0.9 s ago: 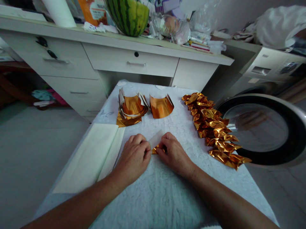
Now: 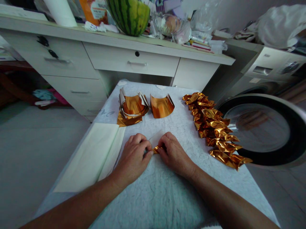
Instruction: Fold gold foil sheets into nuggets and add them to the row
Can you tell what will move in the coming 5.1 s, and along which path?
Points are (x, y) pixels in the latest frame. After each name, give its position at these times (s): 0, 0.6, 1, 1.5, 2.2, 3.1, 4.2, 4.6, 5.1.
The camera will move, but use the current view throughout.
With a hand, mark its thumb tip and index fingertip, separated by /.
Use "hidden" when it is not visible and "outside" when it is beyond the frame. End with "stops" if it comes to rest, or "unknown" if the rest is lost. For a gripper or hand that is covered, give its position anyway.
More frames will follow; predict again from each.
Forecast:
gold foil sheet with white backing: (156, 146) (155, 146) (155, 147) (156, 146) (158, 147) (158, 147) (159, 145) (160, 145) (158, 139)
left hand: (150, 151)/(150, 152) (150, 150)/(150, 153) (149, 149)/(150, 153) (148, 151)/(158, 146) (149, 151)/(157, 148) (149, 151)/(158, 149) (153, 149)/(155, 138) (152, 150)/(157, 139) (152, 142)/(147, 128)
right hand: (160, 148)/(160, 150) (158, 149)/(160, 153) (158, 148)/(161, 152) (160, 148)/(160, 146) (156, 150)/(157, 142) (167, 151)/(154, 129) (167, 141)/(165, 136) (169, 142)/(167, 137) (166, 140)/(171, 137)

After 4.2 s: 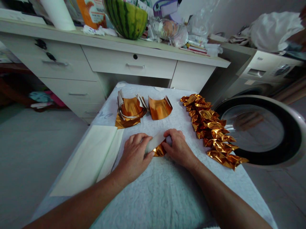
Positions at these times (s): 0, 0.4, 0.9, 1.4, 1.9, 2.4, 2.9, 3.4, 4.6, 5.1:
gold foil sheet with white backing: (158, 146) (158, 146) (156, 140) (154, 141) (155, 135) (150, 139) (151, 146) stops
left hand: (151, 151)/(153, 139) (151, 152)/(155, 140) (150, 144)/(145, 129) (143, 137)/(139, 137) (150, 143)/(149, 131) (145, 141)/(147, 129) (146, 145)/(154, 138) (146, 145)/(153, 140) (145, 152)/(154, 145) (144, 154)/(151, 147)
right hand: (165, 143)/(164, 137) (167, 143)/(165, 139) (164, 141)/(169, 138) (161, 147)/(165, 147) (159, 143)/(165, 138) (167, 151)/(161, 131) (161, 159)/(150, 160) (153, 157)/(150, 159) (150, 152)/(152, 154) (150, 152)/(152, 153)

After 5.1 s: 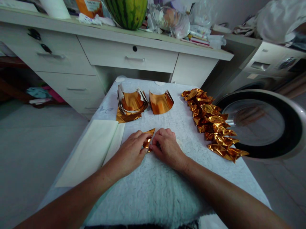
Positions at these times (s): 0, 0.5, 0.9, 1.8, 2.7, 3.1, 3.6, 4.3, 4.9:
left hand: (145, 148)/(153, 141) (148, 148)/(148, 151) (149, 149)/(149, 150) (148, 147)/(150, 150) (148, 148)/(149, 150) (149, 148)/(150, 150) (149, 149)/(150, 149) (148, 149)/(151, 149) (146, 150)/(148, 150)
right hand: (151, 146)/(154, 147) (152, 145)/(154, 147) (154, 145)/(155, 147) (155, 145)/(156, 147) (155, 145)/(156, 147) (156, 145)/(155, 145) (153, 147)/(155, 144) (156, 144)/(160, 138) (161, 139)/(151, 131)

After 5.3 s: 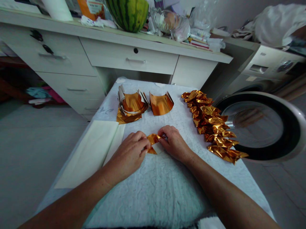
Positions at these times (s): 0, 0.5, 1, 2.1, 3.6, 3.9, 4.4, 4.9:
left hand: (145, 149)/(149, 152) (143, 148)/(146, 152) (144, 143)/(147, 140) (145, 143)/(154, 138) (151, 155)/(153, 144) (151, 153)/(153, 147) (151, 147)/(151, 150) (150, 146)/(150, 150)
right hand: (160, 138)/(158, 137) (164, 140)/(159, 137) (163, 135)/(160, 136) (162, 146)/(157, 148) (160, 155)/(157, 149) (159, 153)/(158, 152) (160, 149)/(159, 145) (161, 146)/(159, 145)

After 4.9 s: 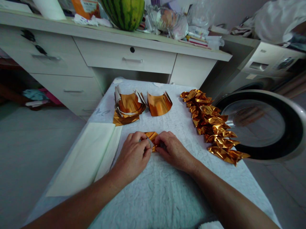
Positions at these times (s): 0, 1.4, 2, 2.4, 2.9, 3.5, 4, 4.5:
left hand: (148, 148)/(148, 152) (148, 148)/(148, 152) (147, 148)/(149, 149) (147, 148)/(149, 149) (147, 148)/(149, 147) (138, 141)/(145, 142) (138, 144)/(146, 141) (138, 143)/(149, 140)
right hand: (160, 148)/(157, 147) (157, 148)/(156, 146) (155, 148)/(155, 146) (161, 151)/(153, 142) (164, 155)/(155, 142) (155, 151)/(154, 151) (155, 152)/(156, 149) (156, 149)/(157, 151)

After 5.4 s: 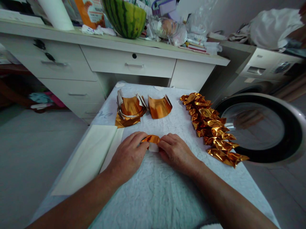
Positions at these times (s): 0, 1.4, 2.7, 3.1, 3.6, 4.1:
left hand: (146, 146)/(149, 145) (147, 150)/(148, 153) (143, 149)/(142, 154) (142, 149)/(141, 153) (143, 147)/(142, 151) (146, 144)/(145, 140)

